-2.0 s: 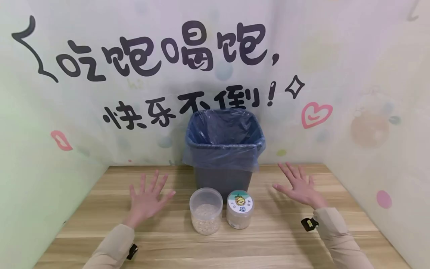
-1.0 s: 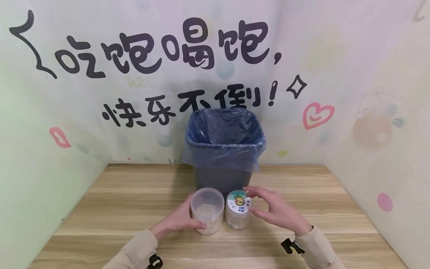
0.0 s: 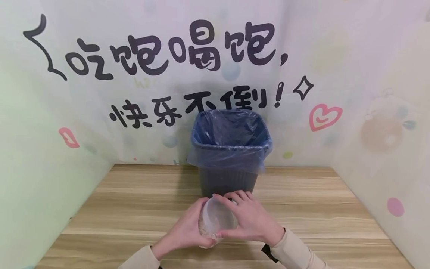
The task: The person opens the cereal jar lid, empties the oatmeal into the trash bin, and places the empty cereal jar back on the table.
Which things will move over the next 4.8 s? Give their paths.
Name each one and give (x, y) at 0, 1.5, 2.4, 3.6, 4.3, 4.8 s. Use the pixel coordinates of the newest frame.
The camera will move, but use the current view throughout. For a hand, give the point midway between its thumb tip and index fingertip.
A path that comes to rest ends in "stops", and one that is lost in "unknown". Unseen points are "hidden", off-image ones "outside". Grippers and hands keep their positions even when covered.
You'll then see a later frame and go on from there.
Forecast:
clear plastic oatmeal jar: (210, 226) (208, 230) (204, 240) (186, 219) (185, 216) (182, 220)
translucent round jar lid: (220, 217) (219, 221) (221, 230) (279, 206) (275, 204) (279, 202)
left hand: (213, 220) (209, 225) (211, 230) (185, 213) (185, 210) (181, 214)
right hand: (215, 214) (210, 221) (218, 240) (277, 209) (270, 206) (273, 140)

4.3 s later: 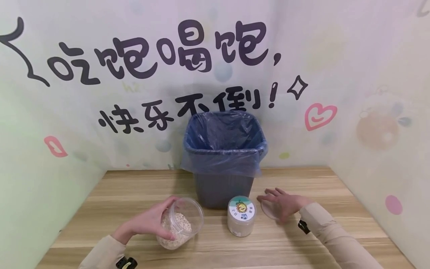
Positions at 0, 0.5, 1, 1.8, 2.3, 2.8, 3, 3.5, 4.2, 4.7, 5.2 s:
clear plastic oatmeal jar: (179, 224) (176, 229) (174, 232) (171, 203) (156, 142) (166, 112) (169, 109) (176, 112) stops
left hand: (179, 218) (175, 222) (174, 226) (168, 198) (156, 138) (168, 107) (172, 104) (181, 110) (185, 111) stops
right hand: (268, 209) (268, 142) (256, 129) (257, 132) (257, 132) (255, 133) (256, 132) stops

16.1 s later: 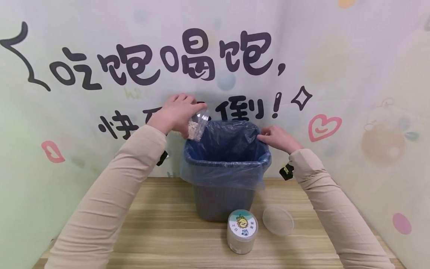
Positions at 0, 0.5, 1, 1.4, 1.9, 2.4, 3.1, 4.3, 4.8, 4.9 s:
left hand: (196, 122) (192, 120) (194, 122) (194, 122) (195, 122) (195, 123) (198, 124) (200, 122) (206, 120) (206, 118)

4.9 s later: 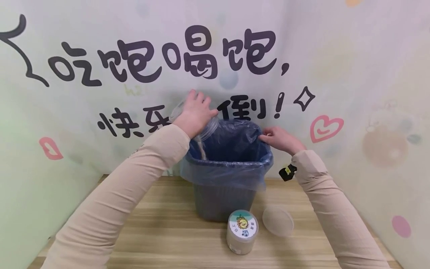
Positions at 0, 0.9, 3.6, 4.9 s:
clear plastic oatmeal jar: (196, 118) (198, 119) (222, 124) (155, 134)
left hand: (207, 117) (215, 120) (226, 124) (153, 133)

